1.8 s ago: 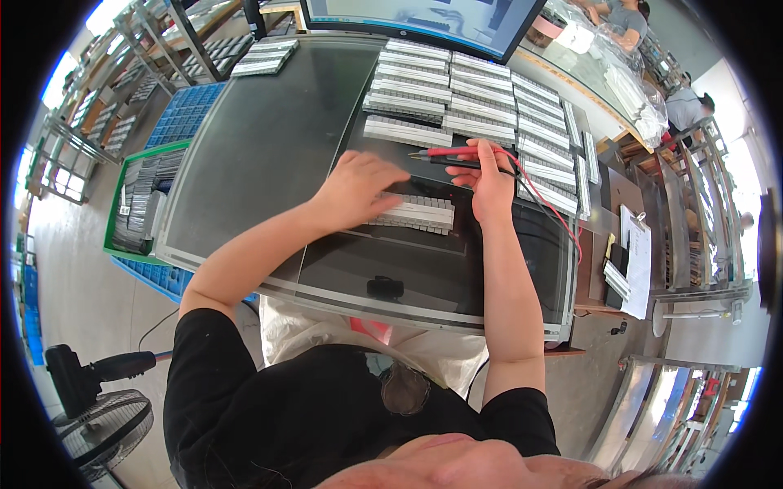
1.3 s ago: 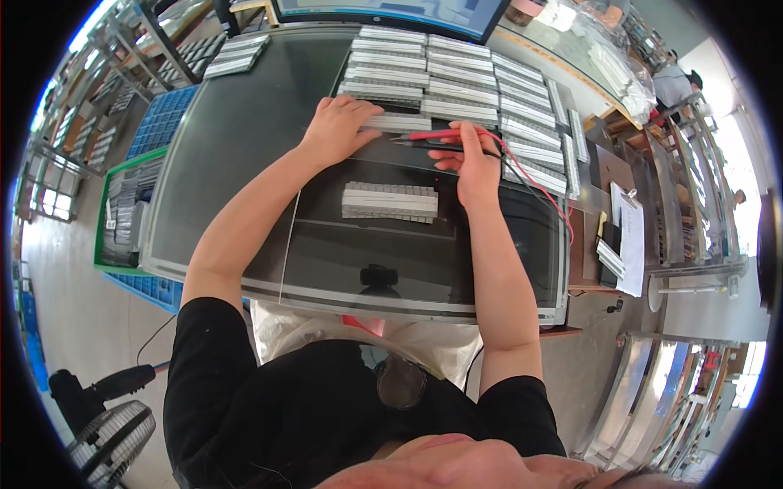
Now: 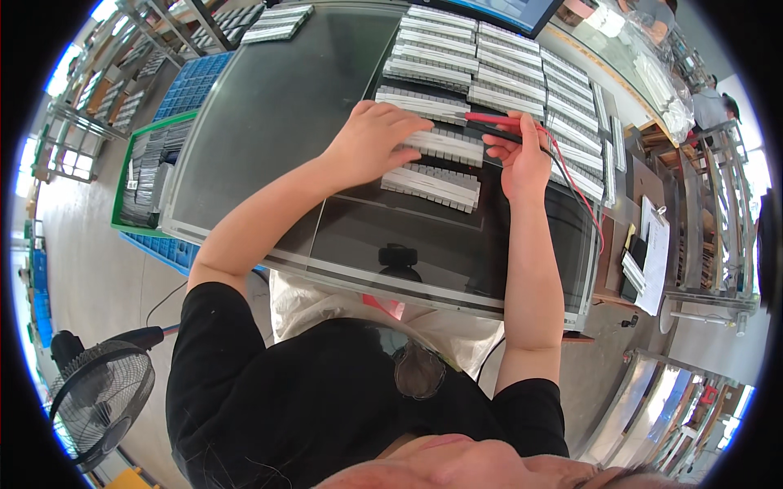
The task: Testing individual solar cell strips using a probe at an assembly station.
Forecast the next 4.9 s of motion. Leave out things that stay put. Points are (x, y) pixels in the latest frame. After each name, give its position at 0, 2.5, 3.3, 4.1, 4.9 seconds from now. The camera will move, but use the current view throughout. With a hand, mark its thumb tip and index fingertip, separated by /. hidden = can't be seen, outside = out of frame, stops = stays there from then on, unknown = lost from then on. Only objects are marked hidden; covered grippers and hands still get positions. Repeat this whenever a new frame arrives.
red and black test probes: (499, 126) (475, 135) (512, 127) stops
solar cell strip: (438, 144) (430, 140) (422, 94) (425, 108) (438, 185)
left hand: (413, 155)/(428, 126) (412, 148)/(424, 125) (381, 101)/(415, 110) (382, 114)/(420, 126) (410, 193)/(429, 170)
right hand: (528, 118)/(508, 115) (499, 119)/(486, 120) (548, 126)/(532, 121) (544, 125)/(525, 120) (541, 123)/(524, 119)

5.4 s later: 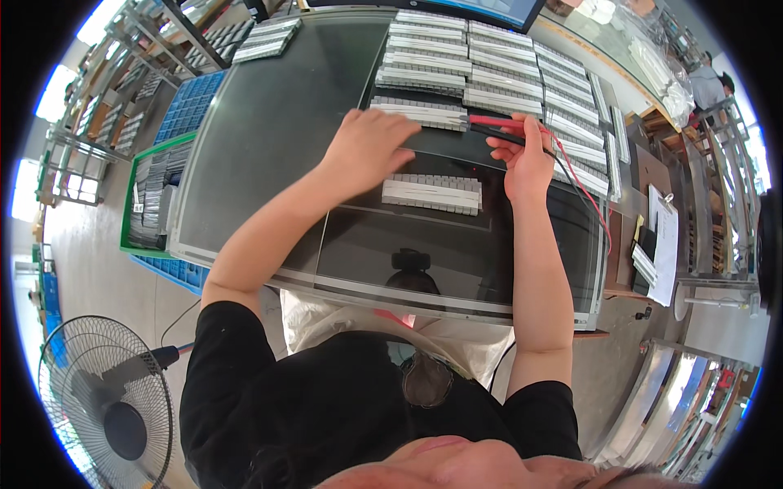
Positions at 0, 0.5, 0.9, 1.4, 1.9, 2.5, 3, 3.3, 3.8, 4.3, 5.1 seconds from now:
red and black test probes: (499, 127) (493, 129) (474, 140) (480, 134) (484, 130) (483, 132) (471, 140) (472, 140) (483, 134) stops
solar cell strip: (418, 114) (420, 117) (424, 146) (427, 144) (431, 189) (432, 192) (432, 192) (432, 192) hidden hidden hidden
solar cell strip: hidden hidden (416, 112) (416, 112) (416, 112) (417, 116) (426, 148) (426, 148) (431, 188) stops
solar cell strip: hidden hidden hidden hidden hidden hidden (416, 111) (416, 111) (416, 111) (417, 111) (425, 146)
left hand: (406, 155)/(416, 126) (403, 129)/(411, 104) (407, 156)/(415, 133) (406, 157)/(413, 134) (408, 201)/(416, 174) (402, 131)/(404, 100) (410, 160)/(418, 126) (409, 159)/(417, 125) (413, 202)/(421, 168) (396, 122)/(399, 95) (408, 156)/(414, 132)
right hand: (532, 119)/(516, 118) (523, 118)/(506, 117) (497, 122)/(484, 123) (509, 119)/(493, 119) (515, 117)/(496, 117) (514, 118)/(497, 118) (495, 121)/(482, 124) (499, 121)/(484, 123) (516, 118)/(497, 118) (513, 118)/(496, 119) unknown

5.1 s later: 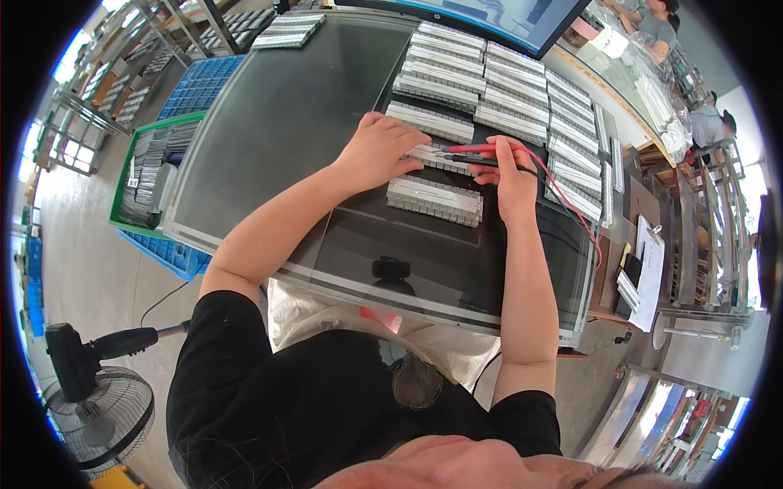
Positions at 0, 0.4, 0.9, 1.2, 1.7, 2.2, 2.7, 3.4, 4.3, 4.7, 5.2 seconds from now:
solar cell strip: (433, 156) (439, 181) (435, 199) (435, 199) (435, 199) (435, 199) hidden hidden hidden hidden hidden
solar cell strip: (431, 120) (431, 120) (431, 120) (431, 128) (433, 157) (437, 167) (435, 200) (435, 200) (435, 200) (435, 200) hidden
solar cell strip: hidden hidden hidden hidden (430, 122) (430, 122) (430, 122) (430, 142) (434, 161) (440, 167) (435, 200)
solar cell strip: hidden hidden hidden hidden hidden hidden hidden hidden (432, 122) (432, 122) (424, 148)
left hand: (416, 163)/(425, 141) (415, 191)/(425, 165) (413, 129)/(421, 103) (411, 139)/(421, 114) (414, 164)/(425, 142) (414, 175)/(424, 148) (416, 148)/(425, 120) (415, 152)/(421, 128) (415, 169)/(425, 147) (415, 179)/(425, 151) (408, 159)/(405, 131)

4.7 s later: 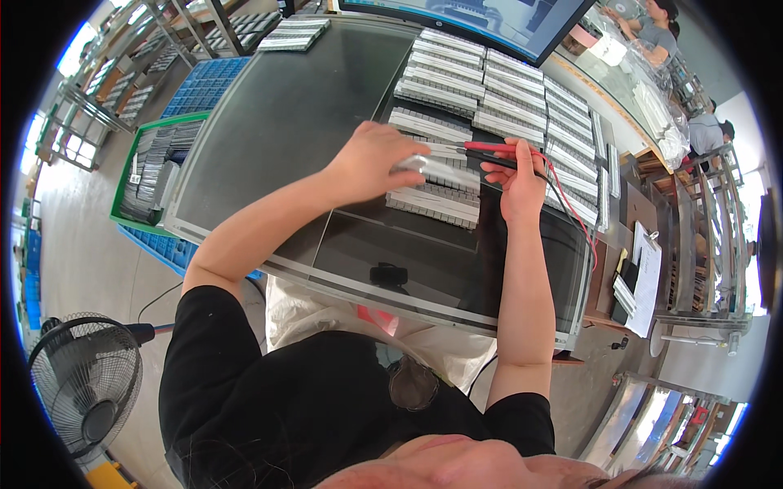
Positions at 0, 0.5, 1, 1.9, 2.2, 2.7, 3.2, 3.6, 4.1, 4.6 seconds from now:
red and black test probes: (493, 153) (488, 155) (476, 158) (487, 152) (486, 152) (487, 153) (480, 157) (486, 155) stops
solar cell strip: (438, 170) (433, 202) (433, 202) hidden hidden hidden hidden hidden hidden hidden
solar cell strip: (431, 125) (423, 151) (429, 161) (432, 197) (432, 201) (432, 201) (432, 201) (432, 201) hidden hidden
solar cell strip: hidden (431, 127) (431, 127) (431, 127) (431, 127) (428, 130) (434, 160) (433, 160) (432, 202) (432, 202)
left hand: (414, 181)/(424, 154) (407, 161)/(404, 134) (410, 167)/(412, 142) (405, 204)/(408, 178) (414, 144)/(418, 120) (415, 139)/(422, 116) (417, 167)/(427, 145) (415, 166)/(423, 141) (415, 172)/(421, 146) (412, 140)/(412, 122)
right hand: (525, 143)/(507, 141) (516, 142)/(501, 142) (499, 143)/(486, 144) (516, 142)/(500, 141) (514, 142)/(500, 142) (515, 142)/(500, 142) (503, 143)/(492, 145) (513, 143)/(498, 143) stops

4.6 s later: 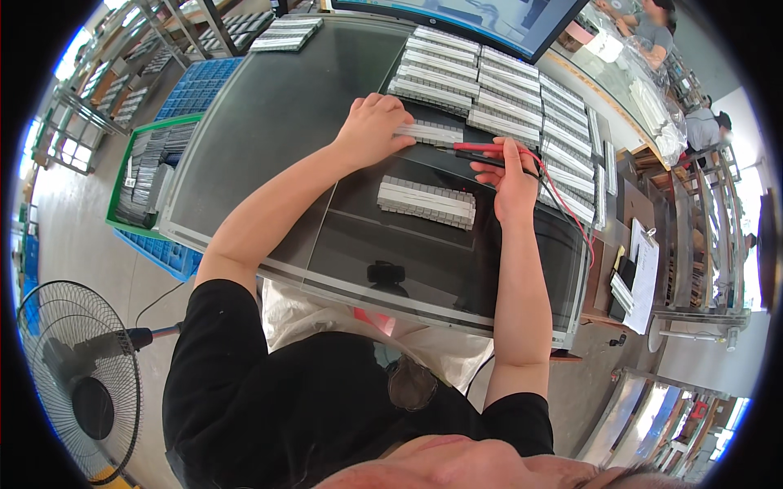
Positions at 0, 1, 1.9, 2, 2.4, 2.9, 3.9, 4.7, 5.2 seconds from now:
solar cell strip: (422, 132) (430, 163) (432, 159) (435, 169) (427, 204) stops
solar cell strip: hidden (427, 140) (427, 140) (427, 140) (425, 147) (431, 158) (433, 156) (433, 187) (429, 151)
left hand: (407, 139)/(406, 121) (412, 169)/(416, 148) (412, 170)/(413, 148) (412, 182)/(414, 156) (412, 172)/(416, 147) (418, 175)/(419, 155) (420, 167)/(421, 140) (412, 194)/(418, 164) (393, 145)/(395, 128)

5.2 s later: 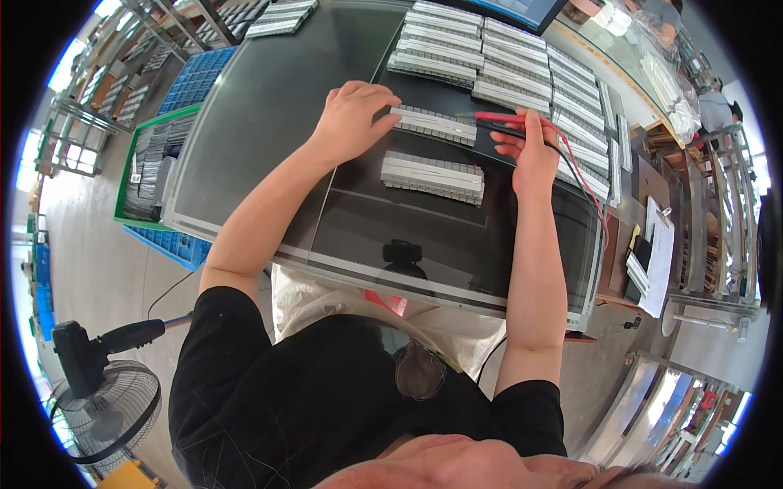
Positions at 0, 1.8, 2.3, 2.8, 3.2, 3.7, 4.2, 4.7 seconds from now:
red and black test probes: (504, 123) hidden hidden (516, 141) (516, 141) (518, 132) (516, 126) (510, 125)
solar cell strip: (433, 125) (433, 128) (433, 128) (433, 128) (433, 128) (430, 128) (434, 128) (433, 174)

